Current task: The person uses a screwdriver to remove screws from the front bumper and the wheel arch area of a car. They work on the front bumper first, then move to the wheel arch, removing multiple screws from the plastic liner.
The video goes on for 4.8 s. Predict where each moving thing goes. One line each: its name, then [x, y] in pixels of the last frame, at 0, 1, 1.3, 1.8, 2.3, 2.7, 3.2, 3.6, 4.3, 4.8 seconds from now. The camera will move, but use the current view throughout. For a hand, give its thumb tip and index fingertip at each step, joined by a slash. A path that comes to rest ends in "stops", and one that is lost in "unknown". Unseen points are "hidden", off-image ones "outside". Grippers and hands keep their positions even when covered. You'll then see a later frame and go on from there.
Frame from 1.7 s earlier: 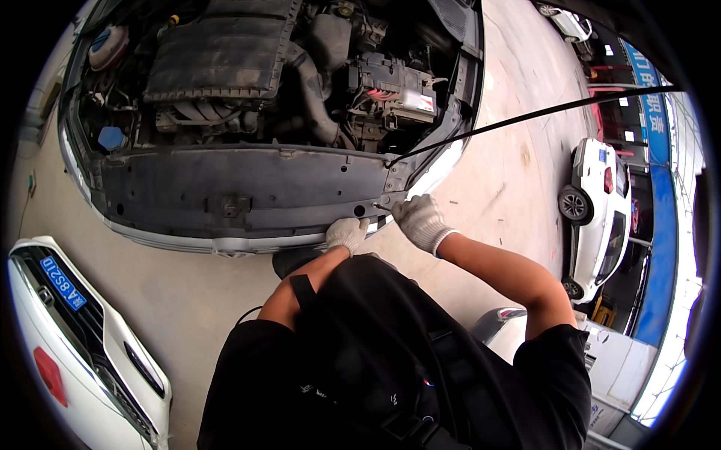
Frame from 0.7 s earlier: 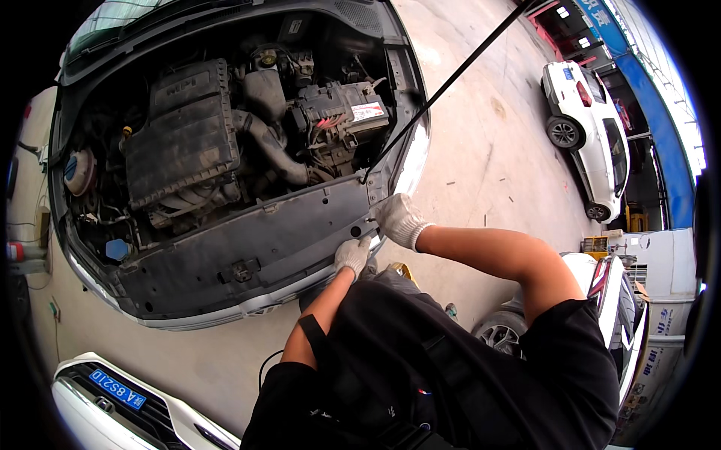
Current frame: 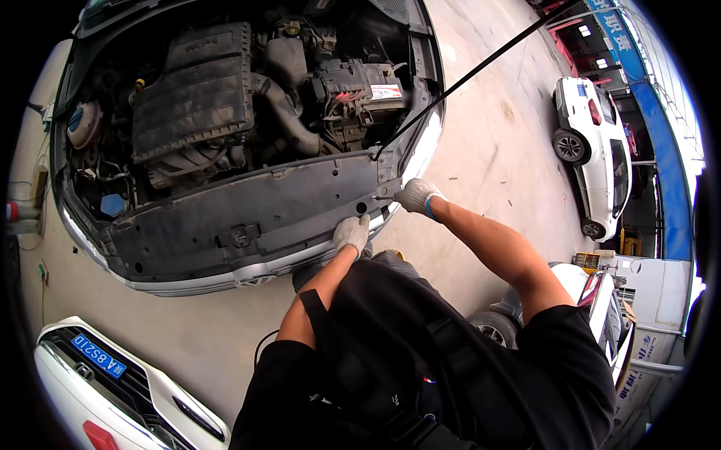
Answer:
metal screwdriver: [392, 198] [391, 191] [388, 189] [271, 294] [236, 295] [171, 285] [63, 292] [103, 247] [54, 157] [66, 211]
left hand: [365, 217]/[359, 230] [322, 246]/[326, 248] [271, 351]/[266, 342] [263, 401]/[254, 396] [234, 446]/[225, 445] outside [118, 442]/[125, 439] unknown
right hand: [395, 201]/[407, 204] [401, 192]/[400, 192] [400, 205]/[392, 202] [288, 305]/[292, 305] [240, 304]/[244, 302] [180, 291]/[179, 290] [67, 298]/[71, 292] [104, 253]/[109, 252] [51, 165]/[57, 164] [62, 208]/[66, 214]

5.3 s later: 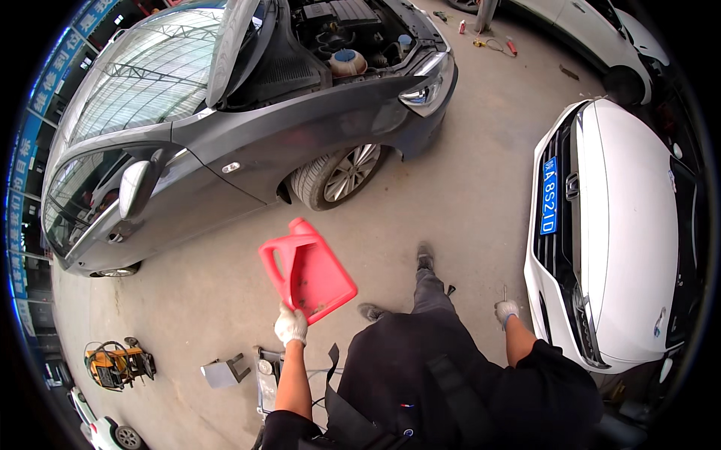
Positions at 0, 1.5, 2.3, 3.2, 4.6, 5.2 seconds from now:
metal screwdriver: hidden [453, 143] [432, 134] [426, 142] [448, 143] [436, 131]
red cut-open plastic jug: [309, 273] [435, 207] stops
left hand: [297, 311]/[284, 303] [418, 208]/[413, 202] [370, 138]/[368, 146] [371, 143]/[372, 142] [366, 136]/[364, 143] [368, 135]/[365, 145]
right hand: [497, 304]/[497, 305] [449, 133]/[447, 127] [425, 130]/[422, 138] [424, 131]/[422, 138] [444, 129]/[441, 127] [431, 129]/[430, 126]

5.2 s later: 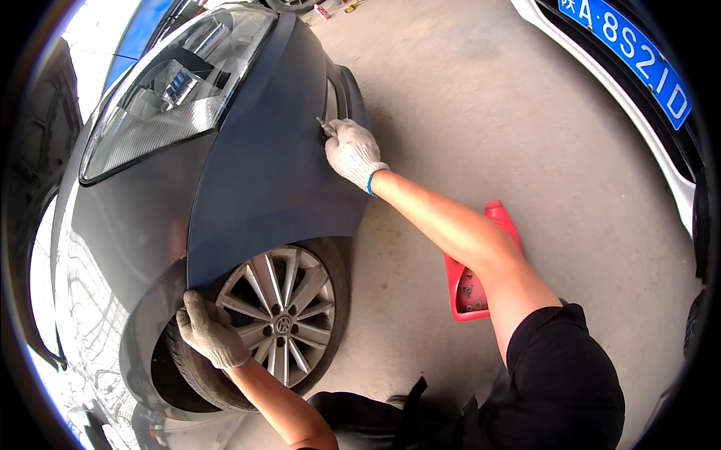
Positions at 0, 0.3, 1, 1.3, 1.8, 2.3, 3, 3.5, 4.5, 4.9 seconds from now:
metal screwdriver: [330, 130] [396, 136] [561, 180] [576, 145] [480, 132] [470, 167] [470, 167] [470, 167] [472, 163] [464, 205]
left hand: [185, 293]/[201, 313] [188, 295]/[206, 315] [198, 313]/[208, 326] [200, 310]/[210, 312] [216, 320]/[217, 314] [213, 353]/[231, 366] [219, 344]/[235, 356] [219, 334]/[229, 342] [400, 275]/[412, 269] [399, 272]/[407, 259]
right hand: [333, 138]/[331, 135] [400, 138]/[405, 141] [554, 195]/[557, 191] [568, 155]/[573, 155] [479, 141]/[486, 141] outside/[343, 6] [294, 12]/[297, 20] [303, 8]/[305, 10] [485, 179]/[485, 173] [477, 209]/[476, 202]

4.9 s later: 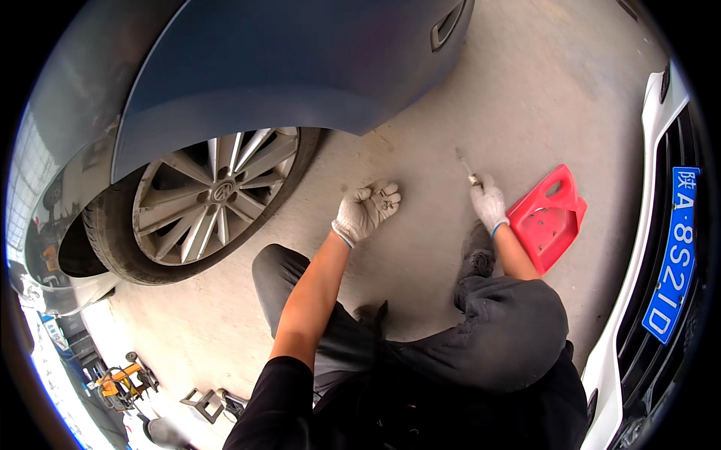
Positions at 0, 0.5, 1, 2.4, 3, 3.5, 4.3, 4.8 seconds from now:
metal screwdriver: [471, 175] [451, 196] [405, 197] [272, 179] hidden hidden hidden hidden
handful of small dark screws: [388, 200] [397, 213] [397, 213] [397, 213] [397, 213] [397, 213] hidden hidden
left hand: [371, 190]/[387, 182] [385, 195]/[390, 187] [348, 176]/[360, 165] [212, 154]/[223, 140] [239, 106]/[245, 94] [193, 131]/[187, 90] [167, 126]/[195, 96] [162, 121]/[176, 81]
right hand: [475, 185]/[478, 178] [460, 207]/[457, 193] [434, 205]/[423, 188] [285, 183]/[280, 182] [301, 145]/[292, 128] [287, 149]/[282, 124] [317, 127]/[325, 103] [326, 128]/[335, 103]

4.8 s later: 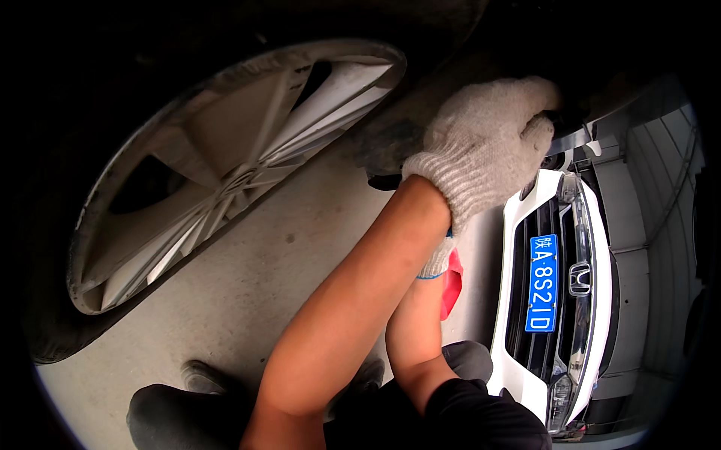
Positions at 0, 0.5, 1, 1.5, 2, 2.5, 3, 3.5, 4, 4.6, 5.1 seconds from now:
left hand: [539, 119]/[541, 112] [539, 121]/[537, 123] [523, 136]/[508, 128] [515, 144]/[504, 133] [525, 141]/[509, 136] [532, 137]/[514, 135] [532, 141]/[513, 139] [532, 138]/[514, 136] [531, 135]/[513, 134] [536, 137]/[524, 135] [546, 142]/[529, 127]

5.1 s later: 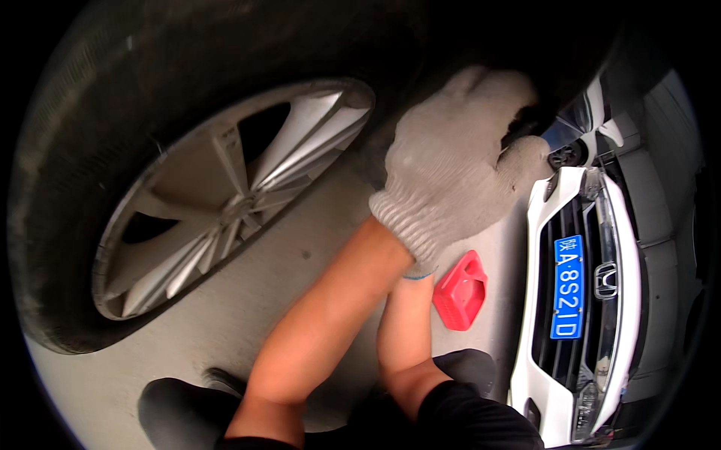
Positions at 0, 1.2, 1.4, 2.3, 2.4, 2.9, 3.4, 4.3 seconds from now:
metal screwdriver: hidden [430, 148] [442, 133] [409, 155] [385, 164] [398, 262] [370, 265] [373, 247]
left hand: [534, 143]/[516, 129] [471, 83]/[465, 79] [476, 81]/[464, 80] [390, 124]/[393, 125] [387, 143]/[387, 145] [353, 281]/[346, 270] [335, 257]/[339, 258] [339, 221]/[342, 223]
right hand: [434, 185]/[432, 167] [434, 159]/[402, 154] [438, 145]/[438, 132] [392, 161]/[389, 163] [371, 175]/[374, 176] [398, 267]/[400, 265] [374, 271]/[373, 268] [379, 256]/[383, 254]

